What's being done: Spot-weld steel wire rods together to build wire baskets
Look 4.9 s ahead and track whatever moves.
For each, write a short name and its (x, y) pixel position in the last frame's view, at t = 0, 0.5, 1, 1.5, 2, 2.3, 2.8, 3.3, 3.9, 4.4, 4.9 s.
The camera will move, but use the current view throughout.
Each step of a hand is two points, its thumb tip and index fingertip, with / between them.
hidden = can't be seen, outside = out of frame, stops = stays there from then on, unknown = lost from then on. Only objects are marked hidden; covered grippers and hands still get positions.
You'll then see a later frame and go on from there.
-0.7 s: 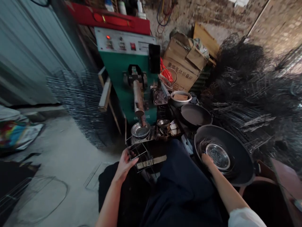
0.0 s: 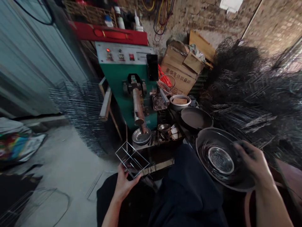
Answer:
rectangular wire basket: (132, 160) (132, 158) (132, 154) (135, 148) (136, 144) (136, 143) (138, 142) (138, 141) (138, 140) (135, 141) (134, 141)
U-shaped steel wire: (222, 136) (166, 149) (150, 140) (148, 138) (149, 137) (149, 136) (151, 135) (151, 134) (152, 133) (150, 134) (152, 133)
left hand: (139, 173)/(128, 161) (136, 178)/(120, 157) (133, 177)/(119, 151) (137, 168)/(125, 147) (138, 163)/(124, 143) (139, 160)/(126, 141) (140, 158)/(129, 140) (140, 157)/(130, 138) (139, 154)/(131, 137) (140, 153)/(131, 140) (140, 153)/(130, 140)
right hand: (232, 144)/(231, 145) (179, 126)/(180, 133) (162, 128)/(172, 132) (157, 128)/(166, 131) (157, 127)/(165, 130) (157, 126)/(165, 128) (158, 126)/(166, 128) (158, 125)/(164, 128) (160, 124)/(165, 126) (204, 160)/(206, 161) (206, 164)/(206, 162)

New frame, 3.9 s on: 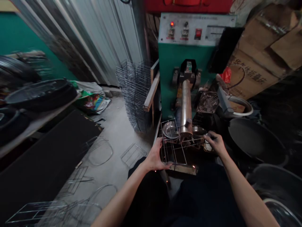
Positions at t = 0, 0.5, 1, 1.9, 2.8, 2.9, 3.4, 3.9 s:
rectangular wire basket: (173, 144) (169, 143) (169, 143) (170, 163) (172, 160) (172, 159) (174, 157) (175, 155)
U-shaped steel wire: (189, 141) (187, 141) (190, 140) (195, 161) (189, 156) (189, 155) (190, 152) (190, 150)
U-shaped steel wire: hidden hidden hidden (216, 142) (188, 148) (187, 146) (188, 144) (188, 142)
left hand: (171, 163)/(167, 138) (171, 160)/(165, 139) (171, 159)/(165, 139) (166, 181)/(162, 154) (168, 182)/(164, 150) (168, 182)/(164, 149) (168, 178)/(163, 146) (169, 174)/(165, 144)
right hand: (204, 135)/(209, 140) (248, 208)/(251, 211) (251, 217)/(250, 212) (250, 145)/(239, 150) (195, 145)/(203, 151) (195, 144)/(203, 150) (196, 141)/(202, 147) (196, 140)/(203, 146)

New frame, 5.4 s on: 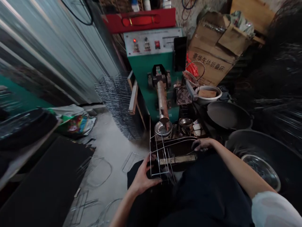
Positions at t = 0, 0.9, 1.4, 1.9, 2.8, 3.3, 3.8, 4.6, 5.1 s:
rectangular wire basket: (161, 154) (163, 146) (163, 144) (164, 143) (163, 143) (163, 141) (162, 138) (161, 135) (166, 163)
U-shaped steel wire: (179, 143) (176, 135) (175, 134) (175, 134) (178, 134) (177, 134) (173, 131) (173, 129) (181, 128)
U-shaped steel wire: (179, 138) (176, 130) (174, 129) (175, 129) (178, 129) (175, 127) (172, 126) (172, 126) (180, 126)
left hand: (158, 181)/(151, 153) (163, 162)/(154, 144) (163, 158)/(155, 141) (162, 157)/(155, 140) (163, 157)/(157, 140) (165, 156)/(158, 140) (163, 152)/(155, 137) (162, 147)/(156, 133) (164, 169)/(156, 155)
right hand: (195, 151)/(194, 149) (186, 125)/(193, 129) (185, 124)/(192, 127) (186, 124)/(192, 127) (194, 129)/(192, 127) (185, 126)/(189, 130) (178, 124)/(184, 127) (178, 123)/(184, 125) (199, 132)/(198, 128)

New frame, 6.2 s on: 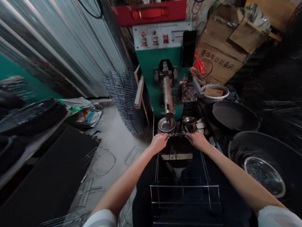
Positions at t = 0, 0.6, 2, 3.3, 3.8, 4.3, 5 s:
rectangular wire basket: (185, 202) (183, 200) (187, 196) (187, 192) (180, 183) (155, 148) (154, 147)
U-shaped steel wire: (177, 135) (172, 130) (172, 127) (192, 132) (198, 130) (174, 136) (171, 139)
U-shaped steel wire: (177, 134) (172, 129) (172, 126) (192, 131) (198, 129) (173, 131) (170, 134)
left hand: (168, 137)/(168, 140) (163, 133)/(162, 137) (162, 131)/(162, 134) (156, 199)/(159, 171) (163, 184)/(163, 167) (159, 163)/(149, 149) (154, 164)/(146, 146)
right hand: (186, 137)/(185, 136) (181, 133)/(182, 134) (181, 129)/(180, 128) (218, 155)/(211, 150) (249, 168)/(253, 174) (254, 167)/(254, 169) (181, 134)/(176, 134)

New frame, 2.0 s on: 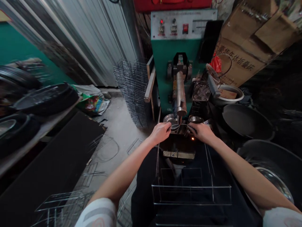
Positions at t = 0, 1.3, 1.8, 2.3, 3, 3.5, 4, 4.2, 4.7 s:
rectangular wire basket: (190, 197) (190, 192) (184, 183) (161, 143) (160, 143) (159, 141) (158, 140) (157, 137) (156, 131)
U-shaped steel wire: (180, 125) (201, 133) (207, 131) (181, 134) (178, 137) (175, 134) (173, 132) (173, 131) (173, 128)
U-shaped steel wire: (180, 124) (201, 132) (208, 130) (181, 129) (178, 132) (175, 129) (173, 127) stops
left hand: (169, 128)/(170, 130) (159, 194)/(162, 166) (167, 180)/(167, 164) (164, 159)/(155, 144) (159, 159)/(152, 140) (157, 156)/(150, 137) (156, 154)/(148, 136) (156, 152)/(151, 136) (155, 145)/(152, 131)
right hand: (189, 128)/(188, 127) (229, 161)/(219, 155) (256, 178)/(259, 185) (262, 178)/(261, 180) (189, 133)/(184, 132) (184, 132)/(179, 129) (183, 129)/(177, 126) (182, 128)/(177, 127) (184, 123)/(182, 123)

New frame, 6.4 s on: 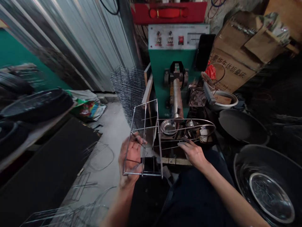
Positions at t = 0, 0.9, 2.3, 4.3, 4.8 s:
rectangular wire basket: (144, 140) (135, 129) hidden (61, 200) (61, 200)
U-shaped steel wire: (189, 120) (185, 105) (181, 96) hidden hidden
U-shaped steel wire: (189, 119) (185, 102) (181, 93) hidden hidden
left hand: (140, 162)/(136, 136) (135, 144)/(127, 126) unknown
right hand: (185, 147)/(177, 145) (183, 137)/(175, 135) (186, 130)/(179, 129) unknown

